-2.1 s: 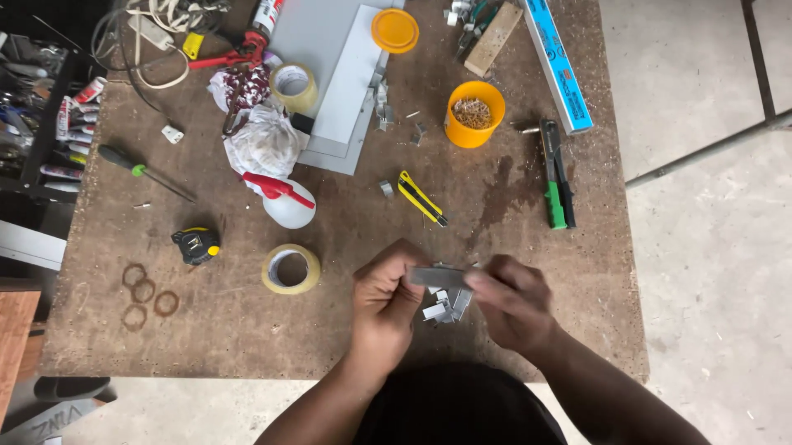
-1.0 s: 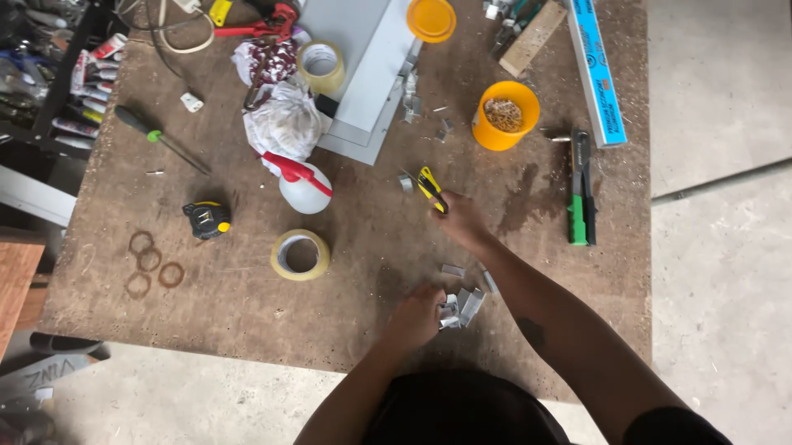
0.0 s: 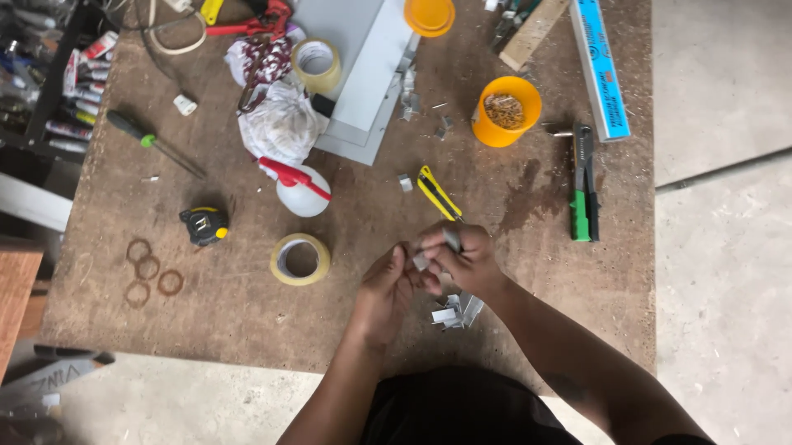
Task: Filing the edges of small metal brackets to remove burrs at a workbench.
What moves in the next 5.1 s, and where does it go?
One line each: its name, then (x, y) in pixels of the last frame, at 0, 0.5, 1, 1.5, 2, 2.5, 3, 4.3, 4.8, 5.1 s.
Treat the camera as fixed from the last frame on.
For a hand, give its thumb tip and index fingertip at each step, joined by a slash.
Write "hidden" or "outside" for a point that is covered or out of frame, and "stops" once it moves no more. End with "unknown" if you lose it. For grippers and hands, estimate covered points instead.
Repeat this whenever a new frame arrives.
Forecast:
flat metal file: (452, 240) (513, 247) (484, 268) (434, 299) (433, 292) (467, 293) (546, 251) (463, 310) (500, 246) (502, 261)
small aluminium angle bracket: (421, 261) (449, 282) (456, 306) (428, 286) (432, 278) (451, 277) (469, 277) (454, 291) (458, 268) (454, 271)
left hand: (393, 246)/(432, 250) (455, 290)/(441, 296) (445, 311)/(444, 316) (415, 295)/(416, 296) (425, 287)/(422, 289) (449, 289)/(443, 295) (451, 308)/(449, 264) (440, 292)/(451, 306) (447, 272)/(456, 279) (447, 275)/(445, 281)
right hand: (426, 240)/(424, 243) (468, 278)/(463, 295) (540, 327)/(483, 271) (460, 302)/(468, 299) (468, 304)/(461, 294) (453, 306)/(466, 304) (481, 285)/(482, 295) (493, 299)/(500, 302) (527, 267)/(530, 252) (527, 270)/(536, 264)

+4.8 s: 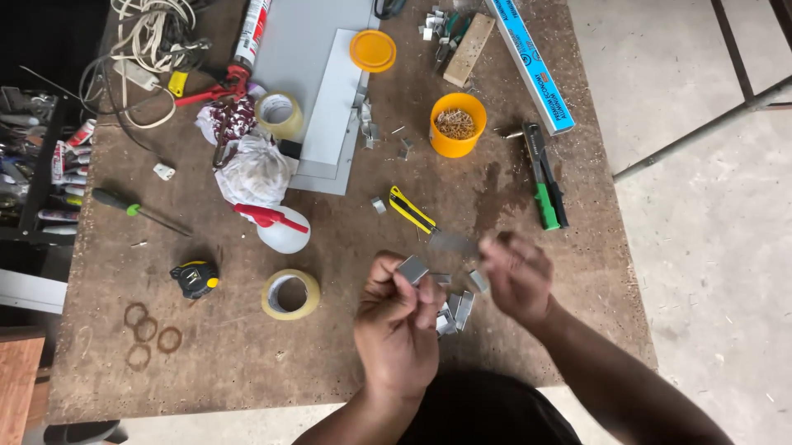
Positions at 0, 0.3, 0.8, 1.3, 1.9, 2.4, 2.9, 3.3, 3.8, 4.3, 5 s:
flat metal file: (458, 245) (459, 257) (444, 267) (467, 246) (490, 233) (498, 287) (452, 289) (427, 216) (366, 193) (444, 247) (453, 305)
small aluminium angle bracket: (412, 268) (413, 273) (397, 282) (418, 274) (421, 294) (443, 326) (405, 295) (403, 288) (426, 318) hidden hidden
small aluminium angle bracket: (379, 205) (379, 205) (379, 205) (379, 205) (379, 205) (379, 205) (379, 205) (379, 205) (374, 209) (386, 251) (392, 287)
left hand: (402, 274)/(414, 279) (406, 277)/(407, 283) (387, 283)/(396, 295) (402, 275)/(409, 293) (406, 294)/(417, 307) (429, 326)/(436, 327) (391, 290)/(397, 305) (399, 283)/(401, 289) (424, 317)/(420, 309) (383, 249)/(400, 243) (399, 292)/(399, 301)
right hand: (486, 260)/(484, 245) (484, 262)/(487, 253) (472, 285)/(460, 264) (495, 273)/(489, 249) (503, 267)/(483, 234) (451, 331)/(456, 327) (490, 296)/(482, 272) (440, 236)/(448, 240) (384, 212)/(392, 212) (403, 250)/(394, 243) (422, 292)/(413, 265)

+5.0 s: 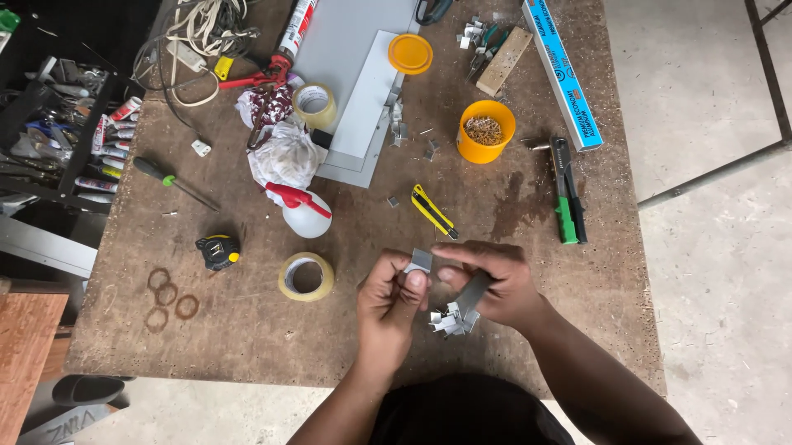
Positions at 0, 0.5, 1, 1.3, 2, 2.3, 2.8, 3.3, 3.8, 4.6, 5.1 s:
flat metal file: (470, 294) (442, 252) (423, 284) (437, 251) (457, 232) (461, 223) (433, 222) (422, 251) (441, 254) (495, 233) (456, 277)
small aluminium angle bracket: (420, 261) (408, 291) (416, 279) (408, 281) (394, 256) (392, 254) (388, 247) (402, 245) (415, 264) (427, 275) (451, 272)
left hand: (421, 274)/(418, 284) (392, 295)/(396, 298) (399, 286)/(402, 293) (393, 281)/(400, 292) (385, 259)/(389, 271) (376, 254)/(388, 262) (372, 251)/(384, 258) (393, 249)/(401, 256) (408, 260)/(415, 274) (417, 273)/(417, 292) (450, 282)/(444, 295)
right hand: (442, 279)/(436, 252) (469, 270)/(467, 257) (446, 277)/(457, 287) (460, 262)/(463, 267) (482, 242)/(477, 239) (484, 242)/(479, 234) (467, 235)/(457, 230) (453, 252)/(447, 252) (461, 264)/(462, 259) (491, 265)/(501, 227) (451, 293)/(452, 261)

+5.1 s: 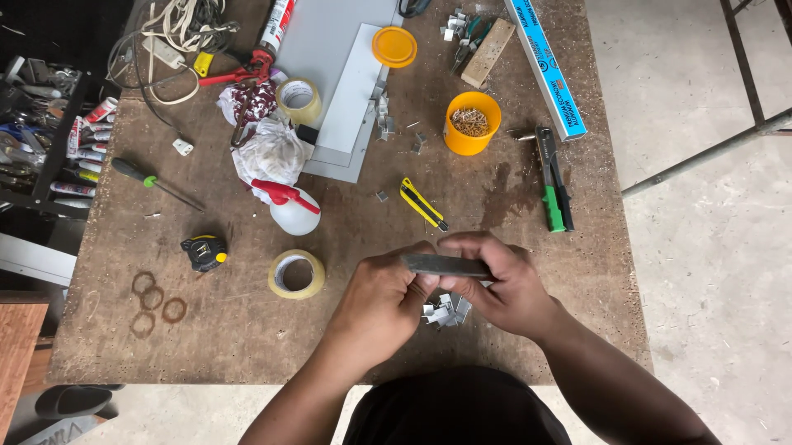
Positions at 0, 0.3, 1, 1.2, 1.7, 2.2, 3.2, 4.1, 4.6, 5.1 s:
flat metal file: (447, 266) (539, 265) (467, 259) (426, 279) (452, 245) (451, 213) (526, 200) (516, 187) (474, 219) (430, 186)
small aluminium angle bracket: (442, 260) (457, 257) (427, 246) (441, 253) (410, 254) (401, 260) (459, 228) (449, 244) (429, 232) (442, 242)
left hand: (440, 271)/(435, 284) (414, 248)/(402, 212) (412, 248)/(423, 258) (431, 260)/(441, 261) (397, 255)/(404, 265) (386, 261)/(395, 271) (451, 241)/(458, 215) (437, 250)/(441, 252) (414, 229)/(426, 240) (431, 241)/(434, 256)
right hand: (442, 281)/(442, 250) (468, 274)/(473, 269) (468, 275)/(470, 223) (465, 280)/(463, 284) (480, 259)/(479, 245) (467, 238)/(457, 213) (448, 239)/(445, 234) (455, 240)/(466, 254) (461, 262)/(443, 225) (455, 233)/(447, 202)

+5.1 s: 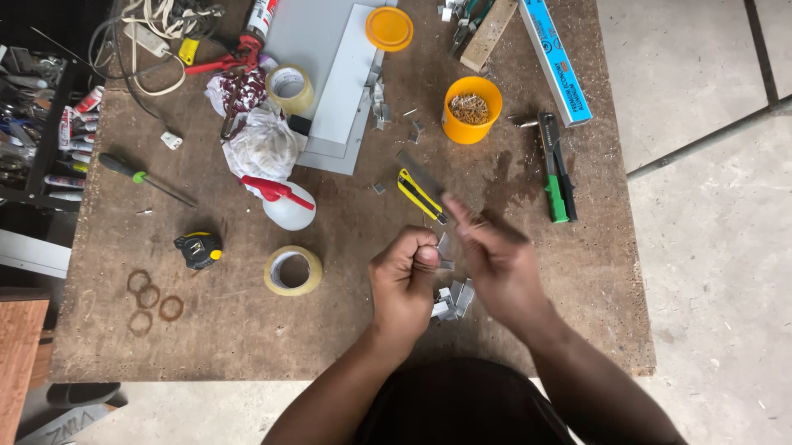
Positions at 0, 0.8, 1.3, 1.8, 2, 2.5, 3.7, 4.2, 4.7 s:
flat metal file: (428, 185) (537, 223) (452, 238) (462, 234) (443, 265) (439, 261) (384, 182) (364, 170) (432, 210)
small aluminium angle bracket: (442, 245) (453, 268) (420, 260) (413, 257) (412, 255) (410, 239) hidden hidden hidden
small aluminium angle bracket: (379, 188) (379, 188) (379, 188) (379, 188) (379, 188) (379, 188) (379, 188) (362, 215) (422, 229)
left hand: (430, 244)/(434, 259) (444, 268)/(454, 271) (405, 250)/(412, 269) (399, 243)/(405, 262) (427, 253)/(429, 262) (391, 233)/(402, 246) (424, 295)/(419, 277) (339, 222)/(339, 198) (405, 230)/(413, 248)
right hand: (455, 234)/(446, 202) (466, 270)/(459, 259) (487, 261)/(482, 246) (493, 256)/(492, 242) (476, 259)/(471, 260) (464, 276)/(462, 275) (392, 203)/(397, 196) (369, 214)/(390, 217) (475, 258)/(460, 213)

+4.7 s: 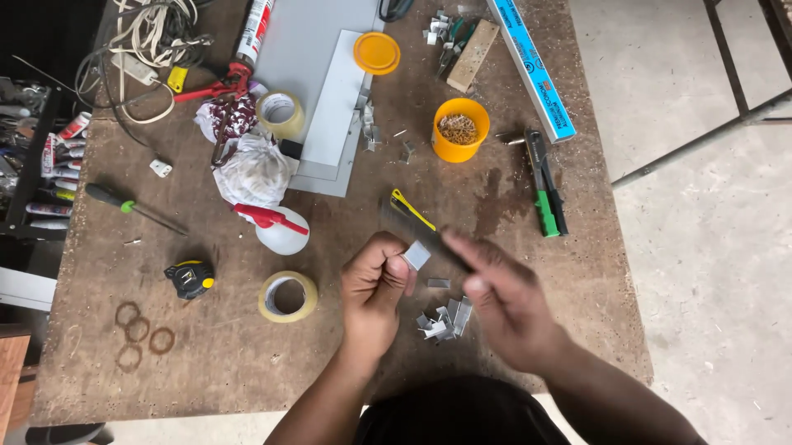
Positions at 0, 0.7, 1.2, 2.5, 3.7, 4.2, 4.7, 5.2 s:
flat metal file: (424, 235) (422, 276) (426, 296) (514, 275) (466, 269) (431, 302) (410, 312) (430, 285)
small aluminium angle bracket: (416, 256) (403, 271) (416, 281) (449, 290) (431, 297) (415, 291) (402, 297) (378, 282)
left hand: (398, 257)/(407, 274) (389, 274)/(397, 286) (416, 299)/(404, 302) (430, 304)/(420, 261) (418, 298)/(423, 310) (405, 294)/(403, 311) (404, 309)/(395, 314) (364, 285)/(372, 298)
right hand: (469, 282)/(452, 237) (451, 276)/(463, 293) (462, 286)/(457, 294) (459, 305)/(463, 297) (486, 299)/(456, 261) (458, 298)/(459, 300) (452, 310)/(436, 305) (454, 296)/(451, 284)

